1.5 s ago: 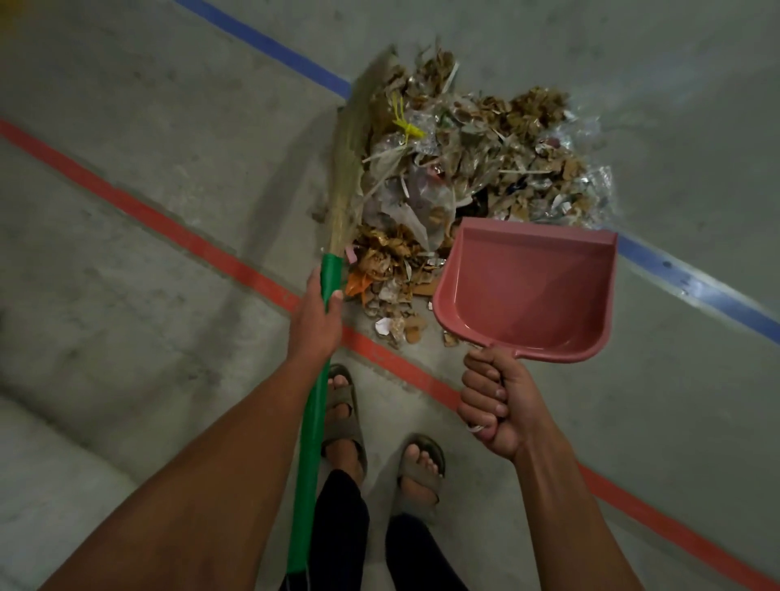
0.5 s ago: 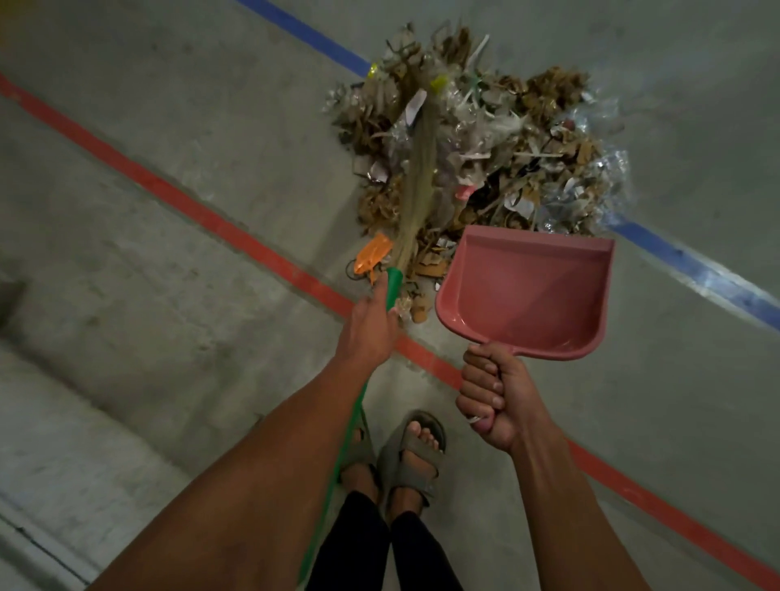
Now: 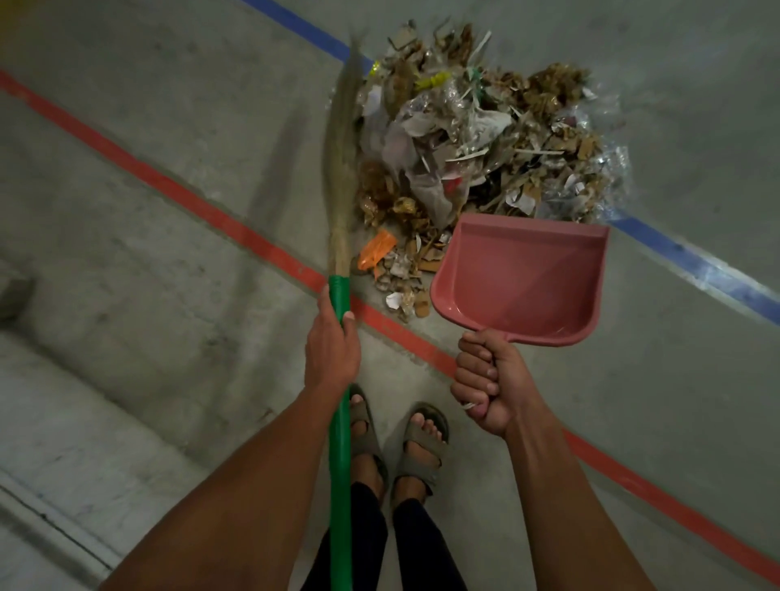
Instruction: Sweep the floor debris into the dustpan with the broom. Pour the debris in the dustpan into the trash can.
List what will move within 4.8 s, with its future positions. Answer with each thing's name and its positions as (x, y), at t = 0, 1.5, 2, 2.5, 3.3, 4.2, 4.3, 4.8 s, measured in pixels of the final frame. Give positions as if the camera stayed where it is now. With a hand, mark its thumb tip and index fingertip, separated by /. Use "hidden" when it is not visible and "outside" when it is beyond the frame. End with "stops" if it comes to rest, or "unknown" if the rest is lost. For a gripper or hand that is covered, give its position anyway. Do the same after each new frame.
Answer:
grass broom with green handle: (340, 275) (357, 271) (357, 264) (368, 263) (381, 258) (393, 279) (385, 281) (416, 263)
pink plastic dustpan: (522, 281) (427, 337) (394, 353) (390, 331) (415, 272) (440, 288) (443, 292) (449, 284)
pile of cardboard and plastic scraps: (481, 149) (452, 204) (431, 242) (433, 239) (434, 218) (445, 221) (447, 221) (451, 215)
left hand: (347, 311)/(322, 284) (349, 299)/(340, 282) (352, 283)/(347, 258) (362, 280)/(360, 256) (373, 273)/(376, 251) (383, 291)/(392, 271) (374, 295)/(382, 275) (407, 276)/(412, 256)
right hand: (463, 339)/(488, 358) (391, 388)/(412, 400) (367, 389)/(382, 399) (360, 366)/(375, 380) (386, 293)/(399, 304) (411, 313)/(425, 325) (412, 316)/(426, 329) (415, 307)/(429, 319)

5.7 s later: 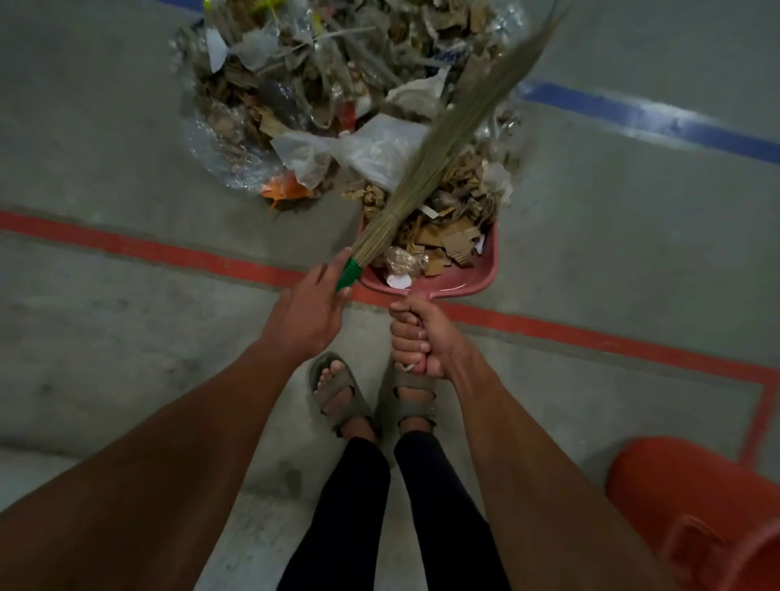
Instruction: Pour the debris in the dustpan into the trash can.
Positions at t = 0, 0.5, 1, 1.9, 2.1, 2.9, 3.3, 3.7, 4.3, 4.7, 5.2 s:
grass broom with green handle: (357, 261) (453, 261) (602, 296) outside outside outside outside outside outside outside (660, 337)
pink plastic dustpan: (430, 251) (547, 269) (720, 360) outside outside outside outside outside outside outside outside
left hand: (349, 289)/(347, 245) (424, 298)/(447, 240) (553, 323)/(615, 268) outside outside outside outside outside outside outside (656, 358)/(637, 340)
right hand: (390, 311)/(416, 323) (484, 334)/(514, 355) (599, 396)/(629, 442) outside outside outside outside outside outside outside outside

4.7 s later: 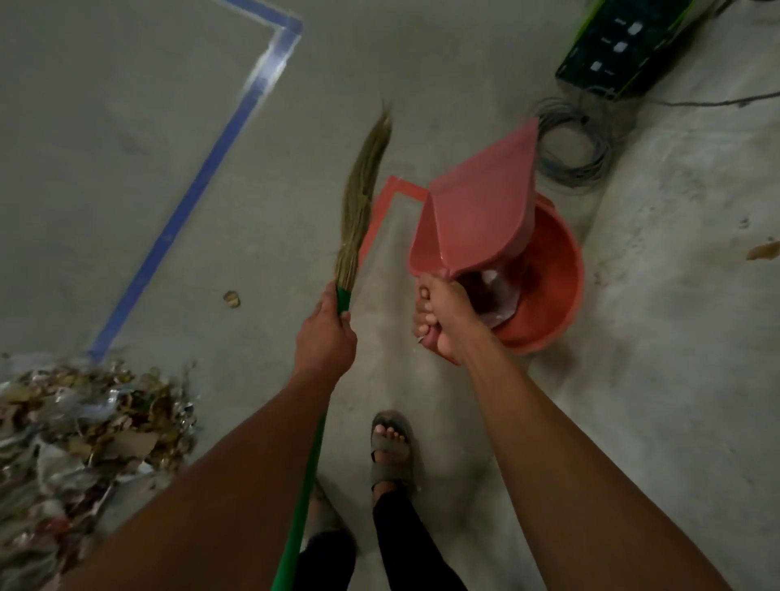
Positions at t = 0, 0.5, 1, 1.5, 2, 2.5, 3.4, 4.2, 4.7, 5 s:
grass broom with green handle: (344, 289) (240, 362) (203, 382) (248, 413) (197, 418) (118, 495) outside outside (41, 524) (141, 443)
pink plastic dustpan: (479, 210) (311, 256) (254, 270) (326, 293) (220, 326) (137, 387) (103, 467) (39, 499) (29, 444) (80, 383)
pile of cardboard and plastic scraps: (79, 451) (79, 451) (79, 451) (79, 451) (79, 451) (79, 451) (79, 451) outside outside outside
left hand: (343, 311)/(329, 278) (249, 374)/(245, 373) (204, 407)/(195, 381) (253, 437)/(245, 416) (201, 440)/(193, 426) (119, 520)/(108, 495) outside outside (53, 540)/(31, 525) (144, 454)/(132, 436)
right hand: (415, 277)/(427, 292) (292, 329)/(297, 333) (242, 340)/(242, 349) (302, 354)/(305, 361) (218, 398)/(218, 405) (158, 459)/(156, 464) (145, 530)/(141, 538) (94, 561)/(87, 567) (72, 503)/(64, 510) (112, 439)/(106, 445)

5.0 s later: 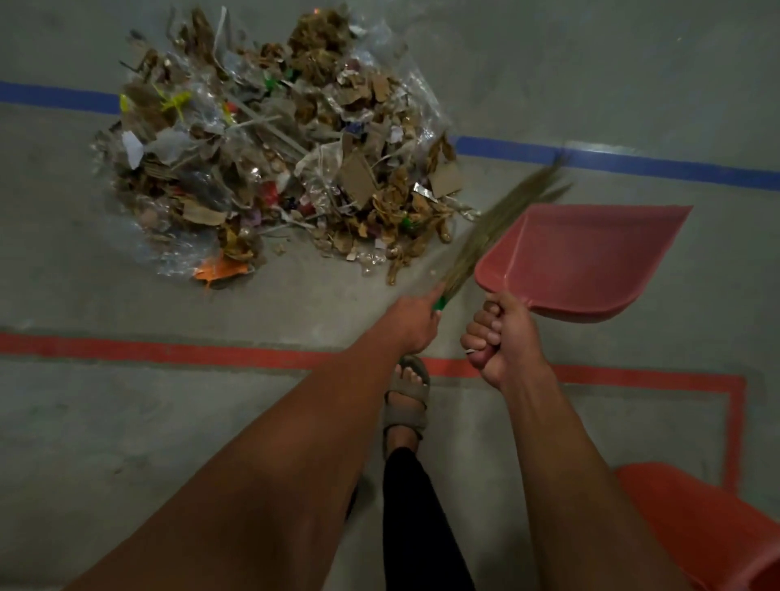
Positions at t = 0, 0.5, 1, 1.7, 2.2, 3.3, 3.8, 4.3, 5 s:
grass broom with green handle: (444, 296) (386, 263) (327, 255) (259, 270) (241, 274) (284, 238) (301, 209) (301, 252) (311, 307)
pink plastic dustpan: (579, 261) (506, 253) (443, 261) (396, 291) (382, 306) (351, 276) (347, 228) (356, 243) (379, 290)
pile of cardboard and plastic scraps: (280, 146) (296, 154) (256, 136) (232, 157) (221, 160) (262, 190) (261, 168) (261, 174) (291, 136)
left hand: (439, 310)/(441, 279) (386, 283)/(380, 251) (327, 277)/(314, 241) (260, 293)/(238, 257) (250, 310)/(227, 272) (283, 255)/(273, 226) (298, 225)/(292, 195) (292, 270)/(293, 239) (297, 331)/(312, 287)
right hand: (485, 299)/(496, 310) (443, 300)/(454, 309) (398, 325)/(412, 331) (359, 358)/(374, 363) (345, 374)/(361, 380) (334, 316)/(348, 320) (328, 266)/(345, 270) (339, 282)/(357, 286) (355, 344)/(378, 353)

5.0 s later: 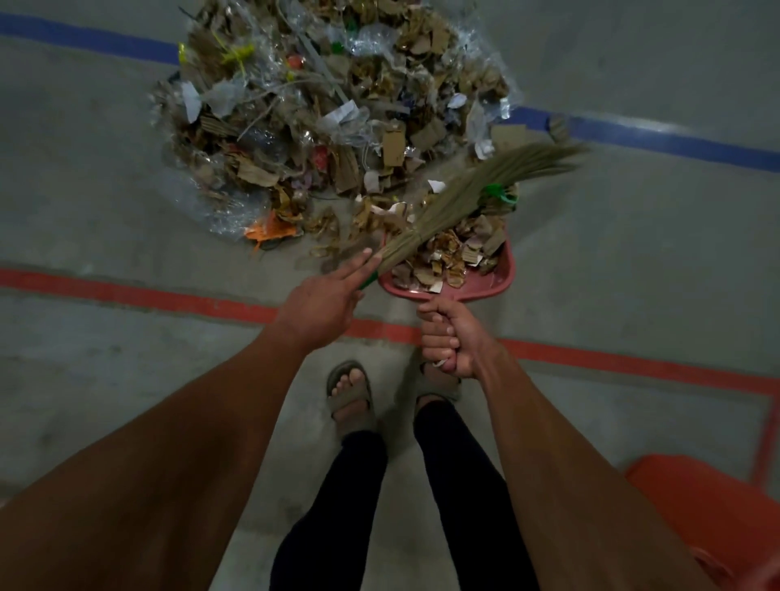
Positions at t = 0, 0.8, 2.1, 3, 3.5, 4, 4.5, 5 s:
grass broom with green handle: (378, 271) (508, 339) outside outside outside (749, 463) (639, 320) (522, 226)
pink plastic dustpan: (448, 258) (630, 351) outside outside outside outside outside (736, 323)
pile of cardboard and plastic scraps: (329, 110) (329, 110) (329, 110) (329, 110) (329, 110) (329, 110) (329, 110) (396, 147)
left hand: (361, 293)/(380, 251) (460, 367)/(523, 315) outside outside outside (734, 478)/(730, 453) (619, 348)/(626, 310) (526, 253)/(511, 219)
right hand: (419, 311)/(443, 320) (533, 423)/(575, 461) outside outside outside outside (736, 442)/(742, 474) (637, 331)/(648, 360)

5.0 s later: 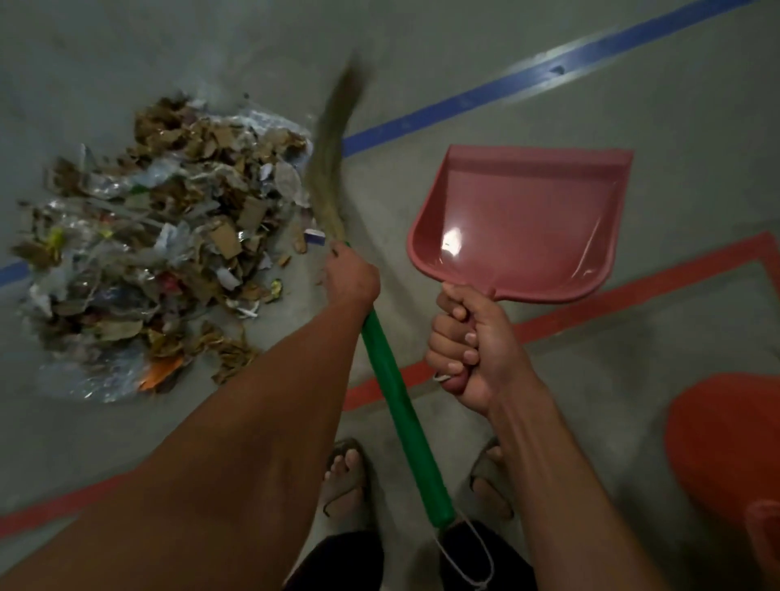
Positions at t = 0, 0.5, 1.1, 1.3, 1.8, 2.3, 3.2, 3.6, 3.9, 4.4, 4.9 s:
grass broom with green handle: (342, 244) (302, 285) (285, 328) (242, 327) (262, 370) (168, 359) (166, 457) (107, 447) (47, 457) (23, 467) (56, 376)
pink plastic dustpan: (522, 224) (388, 238) (377, 264) (374, 271) (361, 291) (317, 287) (217, 306) (186, 332) (134, 360) (146, 381) (191, 316)
pile of cardboard and plastic scraps: (165, 244) (123, 253) (123, 255) (116, 254) (103, 261) (82, 259) (10, 293) (51, 283) outside outside outside
left hand: (360, 266)/(332, 243) (310, 316)/(288, 281) (281, 364)/(281, 320) (245, 366)/(233, 321) (257, 408)/(249, 364) (171, 386)/(154, 352) (160, 470)/(163, 446) (106, 455)/(103, 440) (47, 470)/(45, 446) (10, 479)/(19, 463) (36, 382)/(45, 373)
right hand: (444, 290)/(464, 316) (338, 312)/(357, 334) (331, 339)/(349, 360) (329, 347)/(345, 367) (319, 369)/(333, 389) (284, 369)/(296, 386) (216, 397)/(222, 410) (194, 413)/(200, 420) (145, 446)/(150, 455) (152, 460)/(158, 464) (189, 384)/(199, 380)

